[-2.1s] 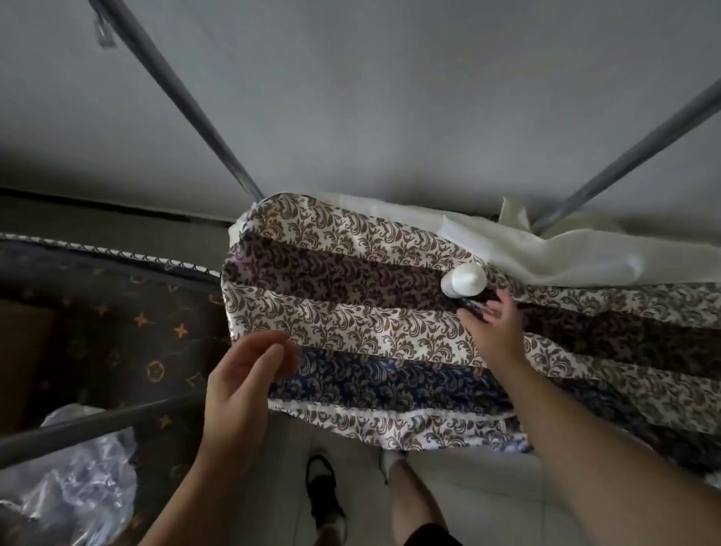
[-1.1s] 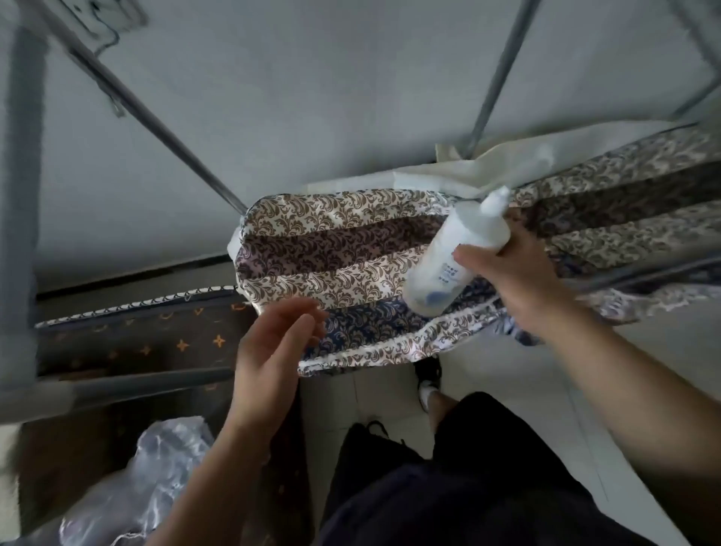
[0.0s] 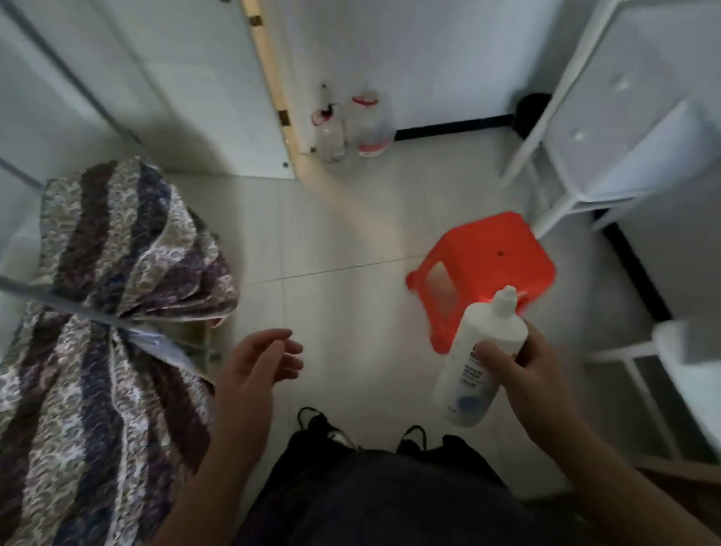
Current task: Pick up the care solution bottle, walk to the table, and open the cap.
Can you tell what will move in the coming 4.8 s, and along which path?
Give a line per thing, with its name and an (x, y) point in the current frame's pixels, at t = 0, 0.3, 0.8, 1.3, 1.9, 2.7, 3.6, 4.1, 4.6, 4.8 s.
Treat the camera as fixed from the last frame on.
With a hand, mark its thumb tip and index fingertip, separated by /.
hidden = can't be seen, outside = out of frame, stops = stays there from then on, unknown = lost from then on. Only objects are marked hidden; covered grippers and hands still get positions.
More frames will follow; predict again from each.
white care solution bottle: (479, 360) (675, 422) outside outside outside outside outside outside outside outside
small white bottle cap: (508, 295) outside outside outside outside outside outside hidden hidden hidden
left hand: (275, 345)/(291, 337) (449, 304)/(469, 305) (629, 247)/(649, 253) outside outside outside outside outside outside outside
right hand: (479, 351)/(477, 320) (686, 414)/(689, 382) outside outside outside outside outside outside outside outside

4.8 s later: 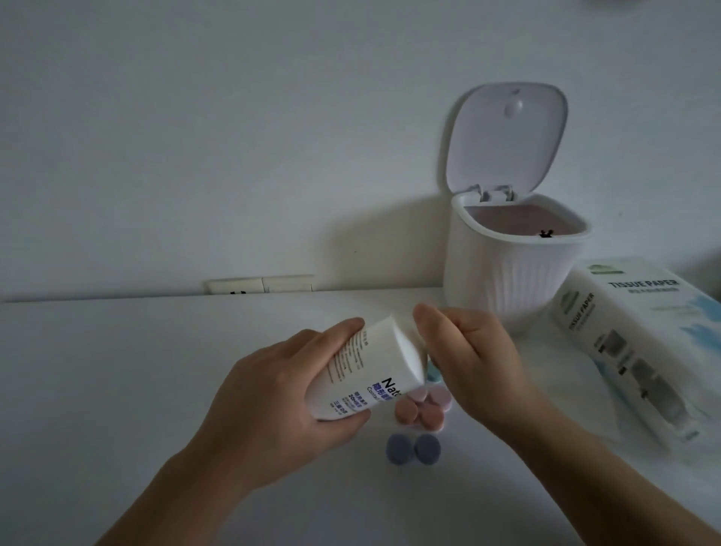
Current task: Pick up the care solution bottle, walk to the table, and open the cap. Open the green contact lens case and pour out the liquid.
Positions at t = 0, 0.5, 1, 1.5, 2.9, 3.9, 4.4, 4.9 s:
white care solution bottle: (365, 369) (381, 389) (380, 380) (375, 376) (271, 314) stops
white base of green lens case: (424, 376) (424, 376) (424, 376) (424, 376) (424, 376) (418, 373) (425, 367) (436, 359)
green lens case lid: (434, 371) (434, 371) (434, 371) (434, 371) (434, 371) (429, 365) (434, 361) (447, 355)
green lens case lid: (412, 372) (412, 372) (412, 372) (412, 372) (412, 372) (408, 369) (413, 361) (423, 353)
light pink lens case: (429, 395) (429, 395) (429, 395) (429, 395) (429, 395) (429, 395) (435, 397) (396, 345)
salmon orange lens case: (419, 414) (419, 414) (419, 414) (419, 414) (419, 414) (419, 414) (421, 415) (402, 379)
purple lens case: (413, 449) (413, 449) (413, 449) (413, 449) (413, 449) (413, 449) (414, 443) (379, 377)
left hand: (367, 416)/(358, 324) (389, 448)/(380, 341) (385, 439)/(381, 342) (377, 433)/(373, 336) (297, 327)/(267, 302) (398, 384)/(400, 354) (438, 461)/(436, 403) (406, 387)/(407, 359)
right hand: (418, 312)/(442, 359) (432, 328)/(447, 375) (439, 326)/(438, 341) (434, 344)/(429, 325) (450, 337)/(440, 322) (427, 372)/(417, 349) (428, 368)/(429, 354) (440, 363)/(445, 353)

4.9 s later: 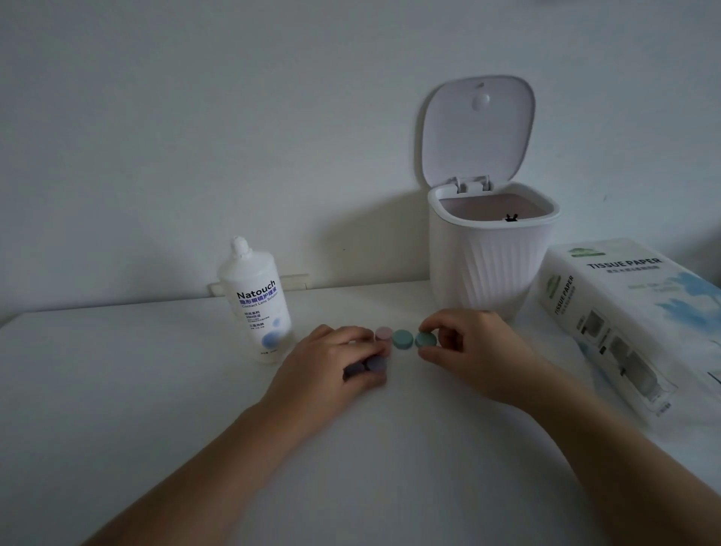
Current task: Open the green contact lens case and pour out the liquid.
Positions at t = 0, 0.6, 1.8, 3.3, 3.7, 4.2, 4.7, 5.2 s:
white base of green lens case: (415, 344) (391, 381) (386, 414) (385, 409) stops
green lens case lid: (426, 340) (402, 378) (387, 413) (420, 360) (417, 361) (413, 362) hidden hidden
green lens case lid: (402, 339) (378, 375) (370, 408) stops
light pink lens case: (381, 334) (370, 322) stops
salmon orange lens case: (383, 365) (368, 335) stops
purple lens case: (365, 366) (366, 348) stops
left hand: (386, 372)/(390, 347) (387, 392)/(389, 352) (383, 437)/(381, 406) (381, 432)/(377, 399) (382, 432)/(378, 398) (378, 426)/(376, 404) (383, 413)/(376, 398) (386, 435)/(367, 393)
right hand: (419, 349)/(423, 338) (398, 392)/(402, 375) (390, 423)/(390, 408) (419, 372)/(413, 346) (392, 413)/(388, 383) (390, 418)/(390, 403) stops

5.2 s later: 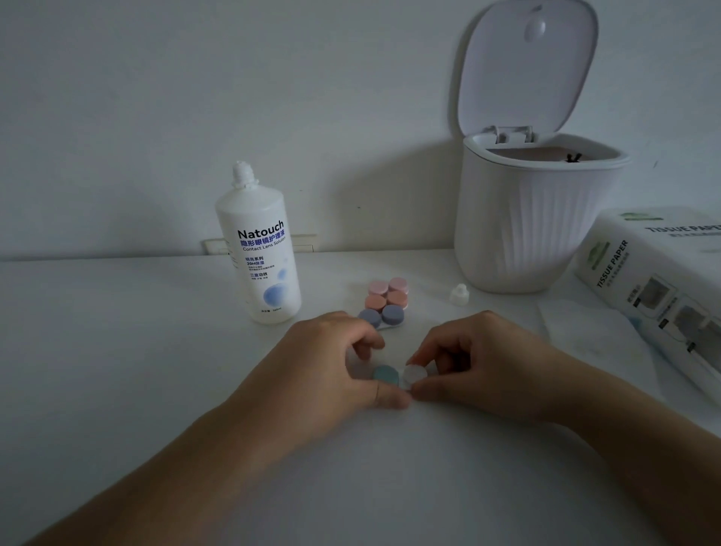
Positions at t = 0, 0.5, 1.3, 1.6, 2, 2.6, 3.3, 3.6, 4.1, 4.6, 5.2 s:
white base of green lens case: (401, 379) (402, 383) (402, 381) (402, 380) (405, 378) (400, 379) (400, 372) (398, 368) (395, 361) (394, 349) (415, 291)
green lens case lid: (386, 375) (387, 377) (386, 376) (386, 375) (383, 368) (356, 348) stops
folded white tissue: (600, 341) (600, 341) (600, 341) (600, 341) (600, 341) (600, 341) (600, 341) (600, 341) (600, 341) (558, 327) (572, 316)
left hand: (413, 407)/(389, 360) (408, 406)/(411, 347) (380, 396)/(412, 343) (386, 396)/(410, 346) (397, 384)/(409, 346) (365, 363)/(356, 344) (402, 400)/(395, 359) (396, 386)/(394, 363) (389, 379)/(385, 358) (387, 363)/(386, 346) (409, 302)/(407, 293)
right hand: (411, 389)/(413, 374) (412, 389)/(414, 374) (411, 389)/(415, 374) (411, 388)/(413, 376) (410, 390)/(414, 376) (411, 388)/(415, 375) (413, 381)/(415, 368) (417, 372)/(409, 344) (565, 327)/(562, 312) (547, 303)/(545, 312) (574, 289)/(545, 301)

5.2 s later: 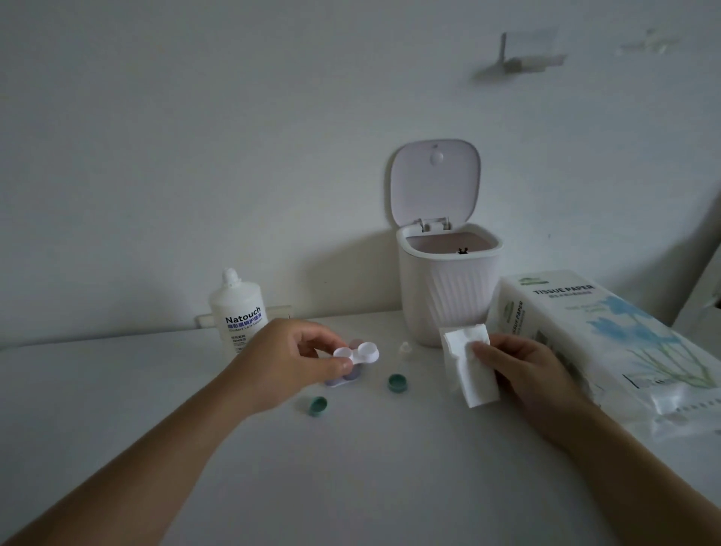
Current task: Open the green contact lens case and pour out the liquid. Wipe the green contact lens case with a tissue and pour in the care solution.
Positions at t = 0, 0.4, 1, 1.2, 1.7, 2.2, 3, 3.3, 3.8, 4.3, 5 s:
white base of green lens case: (356, 355) (385, 258) (425, 229) (427, 230) (440, 234) (413, 268) (354, 343) (359, 376) (362, 376) (352, 373) (354, 391)
folded white tissue: (470, 365) (473, 361) (476, 358) (477, 358) (476, 357) (480, 358) (467, 345) (383, 329) (375, 367) (355, 382) (365, 414)
left hand: (352, 363)/(350, 356) (373, 258)/(374, 259) (416, 238)/(418, 223) (424, 229)/(429, 232) (434, 217)/(428, 233) (426, 223)/(424, 239) (351, 359)/(352, 340) (348, 392)/(349, 367) (355, 392)/(354, 366) (352, 389)/(352, 359) (356, 395)/(364, 376)
right hand: (473, 344)/(464, 352) (475, 342)/(465, 356) (474, 340)/(466, 356) (473, 338)/(466, 355) (471, 339)/(472, 355) (475, 338)/(463, 352) (468, 322)/(463, 331) (401, 321)/(398, 330) (394, 346)/(393, 358) (386, 348)/(374, 367) (364, 393)/(368, 417)

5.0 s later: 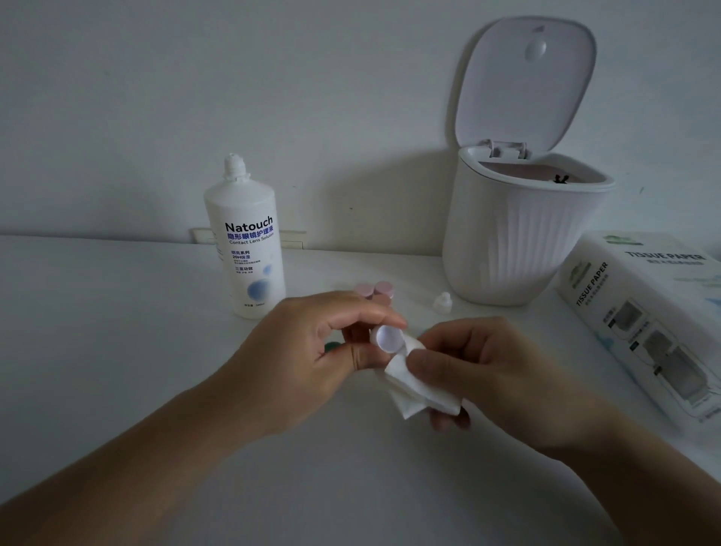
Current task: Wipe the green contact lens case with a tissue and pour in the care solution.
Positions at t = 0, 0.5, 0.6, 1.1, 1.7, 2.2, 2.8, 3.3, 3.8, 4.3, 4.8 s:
white base of green lens case: (393, 343) (389, 358) (388, 347) (366, 319) (389, 335) (381, 342) (396, 343) (397, 348) (394, 348) (376, 312) (384, 320)
folded white tissue: (420, 381) (409, 401) (410, 385) (445, 300) (436, 321) (422, 350) (431, 366) (433, 352) (431, 349) (525, 334) hidden
left hand: (394, 349)/(410, 326) (394, 365)/(412, 337) (393, 356)/(407, 329) (363, 320)/(393, 279) (391, 355)/(389, 330) (405, 365)/(408, 335) (393, 357)/(402, 328) (425, 379)/(388, 353) (414, 368)/(386, 351) (388, 329)/(360, 310) (389, 337)/(373, 314)
right hand: (409, 350)/(405, 380) (397, 372)/(398, 392) (398, 361)/(397, 377) (461, 291)/(440, 292) (437, 308)/(416, 319) (412, 329)/(398, 356) (409, 344)/(411, 381) (416, 337)/(414, 373) (411, 340)/(415, 367) (517, 322)/(526, 345) (398, 336)/(383, 307)

